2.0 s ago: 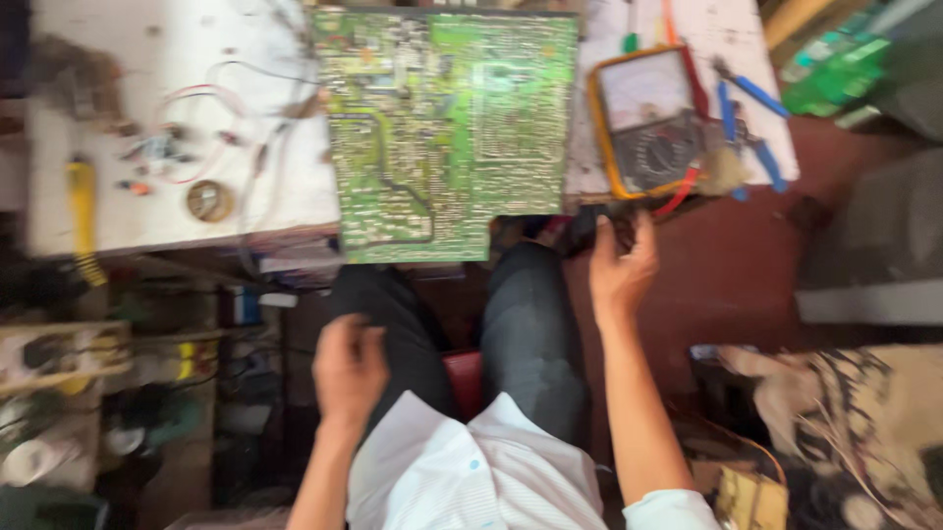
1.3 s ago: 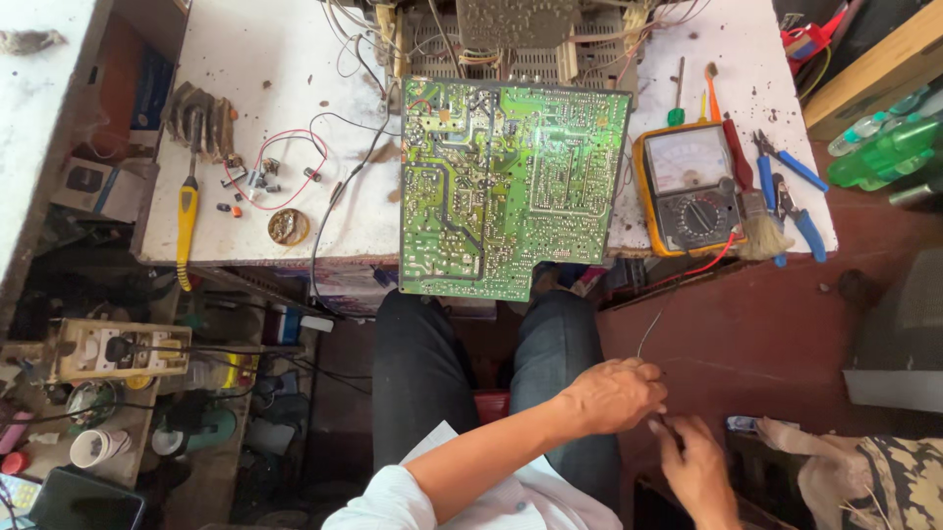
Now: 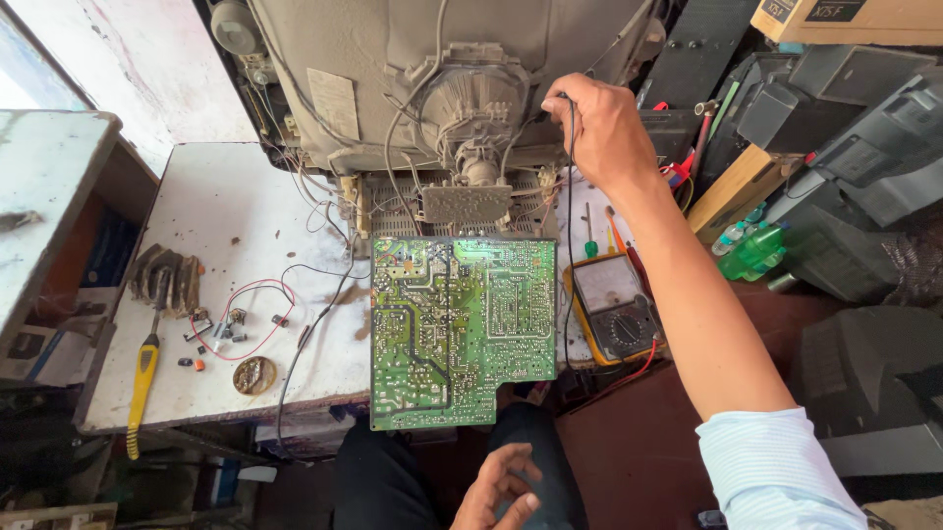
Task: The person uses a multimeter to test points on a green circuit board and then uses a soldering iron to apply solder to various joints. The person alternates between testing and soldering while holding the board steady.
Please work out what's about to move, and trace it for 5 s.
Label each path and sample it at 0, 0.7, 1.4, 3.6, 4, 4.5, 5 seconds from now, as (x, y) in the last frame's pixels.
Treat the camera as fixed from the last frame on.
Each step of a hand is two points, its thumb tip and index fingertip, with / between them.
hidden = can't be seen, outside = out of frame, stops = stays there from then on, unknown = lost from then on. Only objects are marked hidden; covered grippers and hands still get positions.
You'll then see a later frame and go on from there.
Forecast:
red multimeter probe with lead: (637, 371) (637, 371) (637, 371) (637, 371) (637, 371) (604, 429) (637, 507)
black multimeter probe with lead: (570, 125) (568, 131) (570, 125) (575, 193) stops
right hand: (551, 98)/(554, 100) (561, 100)/(557, 98) (546, 105)/(553, 100) (621, 154)/(634, 99) (685, 353)/(707, 339) (589, 425)/(591, 427) (625, 505)/(632, 510)

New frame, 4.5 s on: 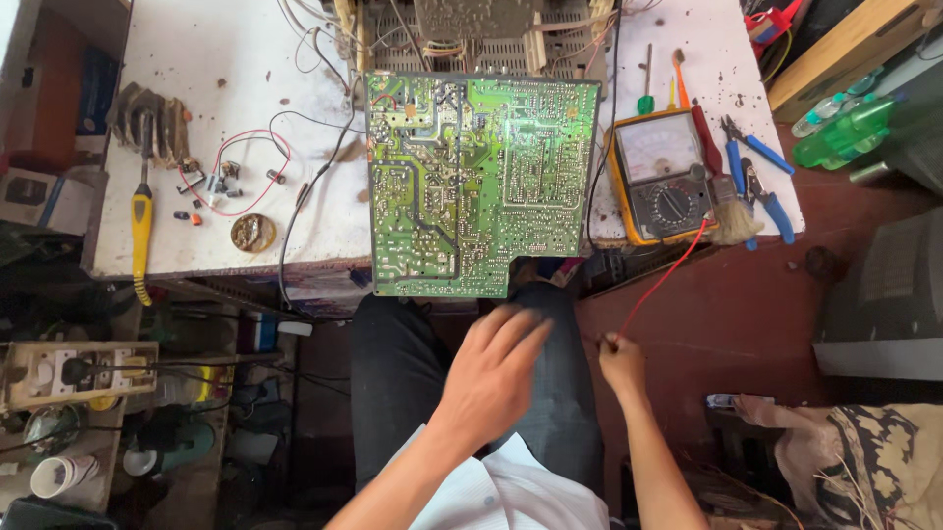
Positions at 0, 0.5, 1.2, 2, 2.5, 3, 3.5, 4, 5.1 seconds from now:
red multimeter probe with lead: (609, 343) (631, 421) (591, 394) (333, 234) (274, 187) (304, 176) (338, 184) (426, 193) (401, 210)
left hand: (532, 356)/(538, 317) (584, 262)/(544, 172) (555, 403)/(546, 359) (302, 258)/(315, 257) (299, 198)/(308, 194) (311, 183)/(328, 199) (310, 183)/(330, 203) (311, 186)/(329, 207) (314, 194)/(332, 214)
right hand: (600, 333)/(602, 335) (623, 411)/(630, 416) (628, 397)/(614, 385) (483, 241)/(482, 230) (448, 205)/(450, 197) (437, 201)/(449, 204) (445, 206)/(454, 207) (440, 209)/(449, 208) (446, 219)/(453, 215)

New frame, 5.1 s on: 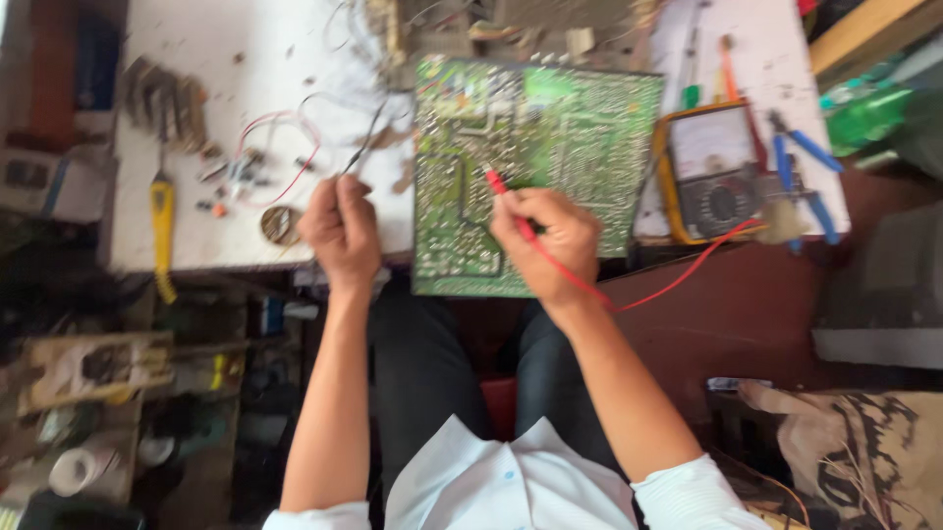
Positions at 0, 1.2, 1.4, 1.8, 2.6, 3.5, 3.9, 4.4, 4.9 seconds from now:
red multimeter probe with lead: (514, 212) (492, 327) (498, 325) (498, 326) (532, 326) (518, 206) (515, 202) (521, 206) (519, 208)
left hand: (348, 178)/(365, 198) (449, 292)/(465, 289) (450, 292)/(466, 289) (454, 292)/(468, 289) (456, 298)/(473, 298) (428, 332)/(438, 336) stops
right hand: (502, 206)/(511, 202) (479, 320)/(487, 323) (487, 319)/(495, 323) (485, 318)/(493, 320) (517, 312)/(528, 309) (501, 202)/(510, 193) stops

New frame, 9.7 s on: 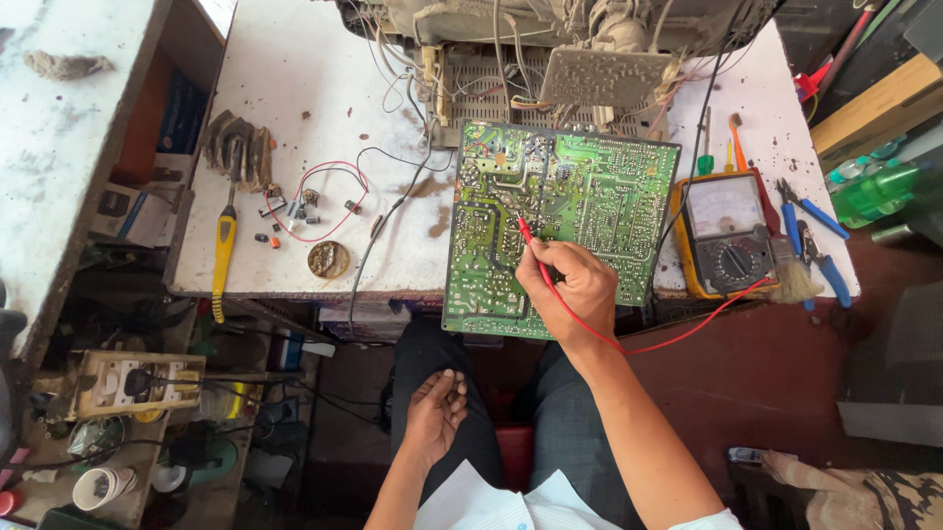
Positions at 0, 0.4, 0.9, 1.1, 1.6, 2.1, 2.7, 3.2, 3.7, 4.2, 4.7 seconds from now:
red multimeter probe with lead: (536, 253) (534, 253) (531, 255) (526, 253) (536, 236) (536, 234) (628, 418) (677, 443) (699, 377) (723, 309) (723, 309)
black power plug with cord: (139, 383) (139, 383) (139, 383) (139, 383) (139, 383) (139, 383) (139, 383) (126, 389) (126, 394) (150, 404) (612, 485)
left hand: (450, 371)/(458, 378) (450, 370)/(458, 378) (449, 369)/(457, 378) (450, 369)/(458, 377) (451, 370)/(460, 378) (450, 369)/(458, 378) (293, 404)/(297, 409) (125, 372)/(140, 366) (124, 373)/(131, 361) (138, 385)/(131, 380) (606, 501)/(593, 465)
right hand: (525, 250)/(533, 247) (524, 251)/(532, 246) (525, 250)/(533, 246) (523, 249)/(532, 246) (532, 230)/(539, 225) (532, 227)/(539, 222) (650, 412)/(645, 405) (657, 410)/(662, 424) unknown

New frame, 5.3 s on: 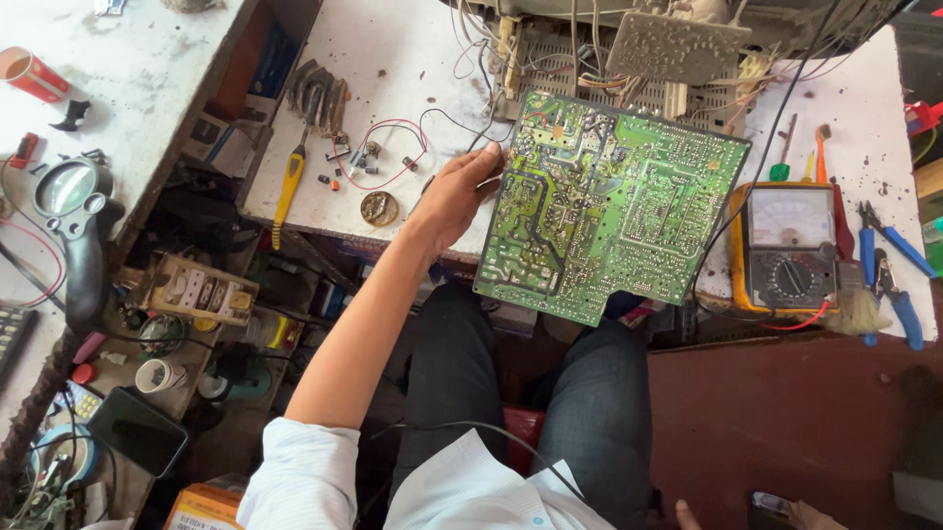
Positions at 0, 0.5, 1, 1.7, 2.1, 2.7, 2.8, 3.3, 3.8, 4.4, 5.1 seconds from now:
left hand: (492, 146)/(517, 158) (501, 149)/(529, 160) (500, 150)/(527, 158) (502, 148)/(530, 157) (502, 149)/(528, 158) (501, 153)/(526, 160) (501, 153)/(526, 160) (502, 154)/(525, 161) (515, 177)/(526, 168) (525, 185)/(530, 174) (528, 178)/(535, 173)
right hand: (666, 466)/(664, 482) (667, 438)/(675, 439) (657, 427)/(664, 426) (654, 351)/(663, 342) (662, 320)/(675, 307) (663, 309)/(669, 290) (663, 308)/(668, 290) (665, 309)/(670, 290) (668, 308)/(671, 292) stops

